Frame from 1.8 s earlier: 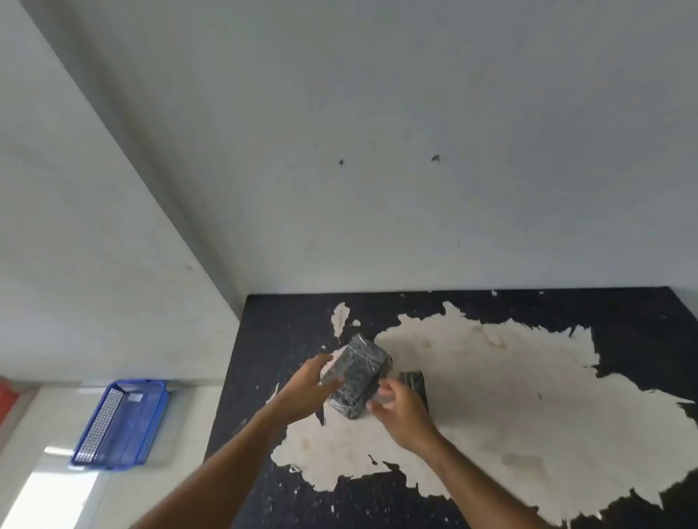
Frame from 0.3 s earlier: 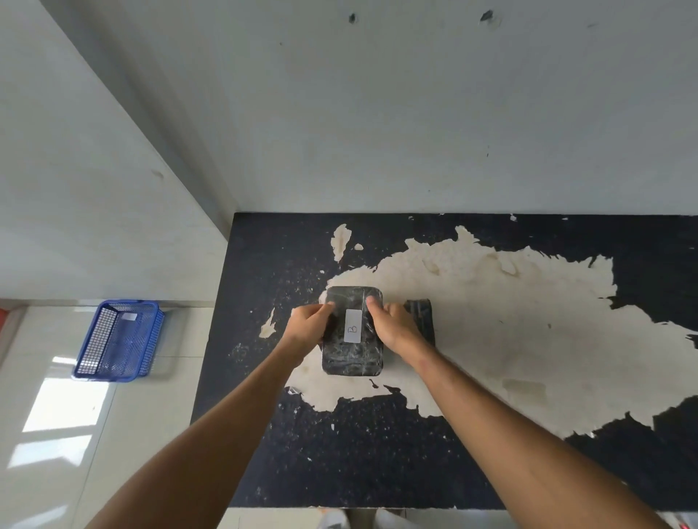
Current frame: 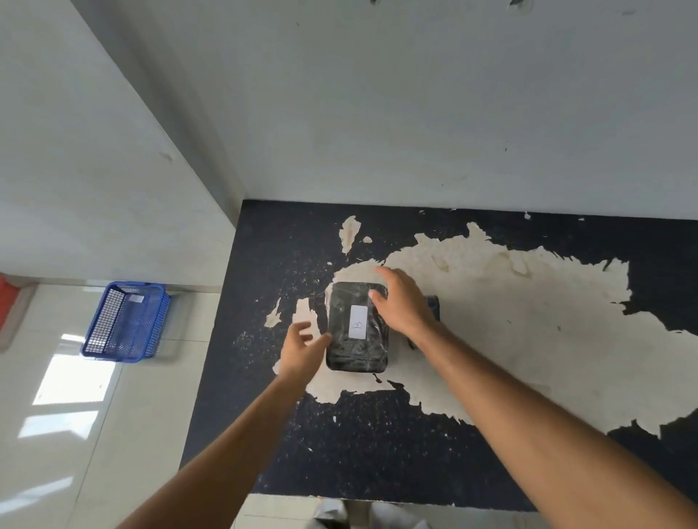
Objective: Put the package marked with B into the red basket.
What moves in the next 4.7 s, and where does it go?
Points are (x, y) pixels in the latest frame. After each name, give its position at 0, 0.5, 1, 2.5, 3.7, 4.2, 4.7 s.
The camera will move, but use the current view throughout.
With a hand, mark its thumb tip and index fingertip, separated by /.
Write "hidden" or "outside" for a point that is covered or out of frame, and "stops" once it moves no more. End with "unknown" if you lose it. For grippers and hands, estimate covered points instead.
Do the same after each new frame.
large black wrapped package labeled B: (358, 326) (343, 327) (346, 336) outside outside outside outside
left hand: (330, 333)/(310, 325) (303, 330)/(299, 323) (312, 322)/(299, 314) outside outside outside outside
right hand: (373, 290)/(380, 269) (369, 301)/(378, 301) (375, 337)/(385, 345) outside outside outside outside

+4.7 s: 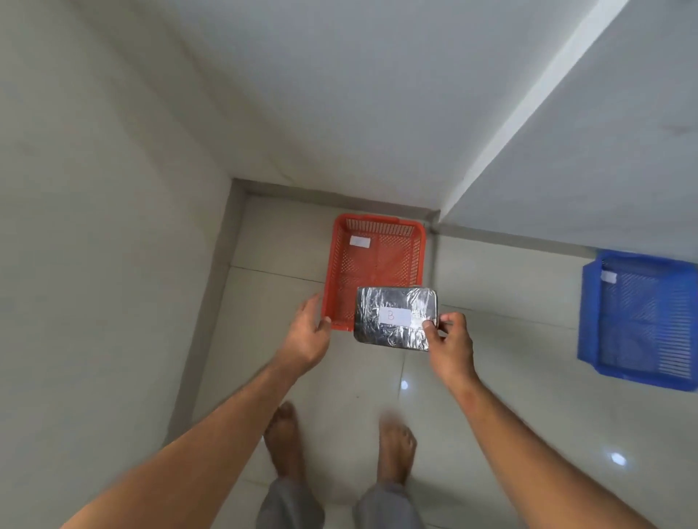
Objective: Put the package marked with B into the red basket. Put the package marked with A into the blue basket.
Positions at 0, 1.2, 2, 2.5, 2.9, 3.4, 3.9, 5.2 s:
large black wrapped package labeled B: (395, 317) (362, 304) stops
left hand: (325, 320)/(323, 294) (336, 306)/(327, 274) unknown
right hand: (427, 323)/(438, 321) (382, 306)/(394, 295) unknown

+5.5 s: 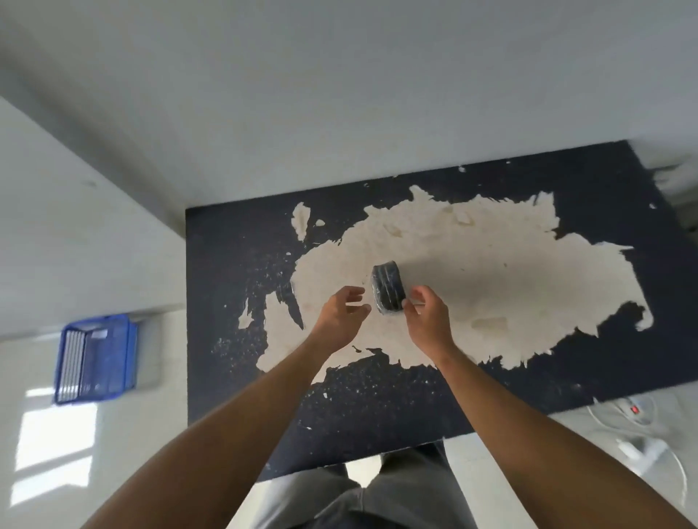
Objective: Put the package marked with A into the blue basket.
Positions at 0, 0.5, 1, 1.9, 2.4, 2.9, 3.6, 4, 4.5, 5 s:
small black wrapped package labeled A: (388, 287) (385, 284) (388, 295) (378, 306) (374, 307) (310, 295) outside outside outside outside
left hand: (369, 302)/(362, 290) (390, 299)/(386, 286) (364, 281)/(376, 287) (364, 309)/(371, 281) (366, 324)/(358, 293) (303, 320)/(288, 287) outside outside outside outside
right hand: (406, 302)/(408, 291) (398, 287)/(399, 276) (402, 265)/(403, 276) (389, 323)/(396, 300) (403, 317)/(399, 278) (359, 271)/(351, 237) (9, 434)/outside outside outside (23, 391)/(47, 371)

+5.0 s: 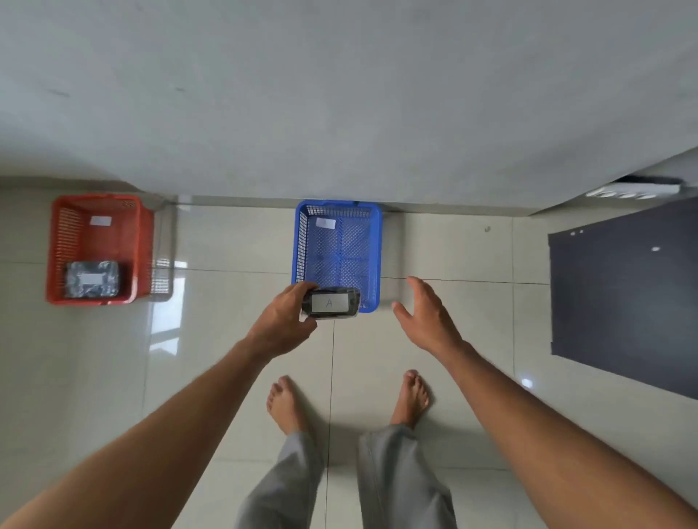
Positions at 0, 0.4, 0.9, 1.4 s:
small black wrapped package labeled A: (330, 302) (337, 291) (344, 292) (352, 296)
left hand: (311, 320)/(315, 287) (323, 301)/(328, 281) (334, 300)/(337, 283) (343, 301)/(345, 281)
right hand: (396, 304)/(410, 280) (369, 291)/(379, 287) (372, 297)/(374, 293) (373, 295)/(374, 293)

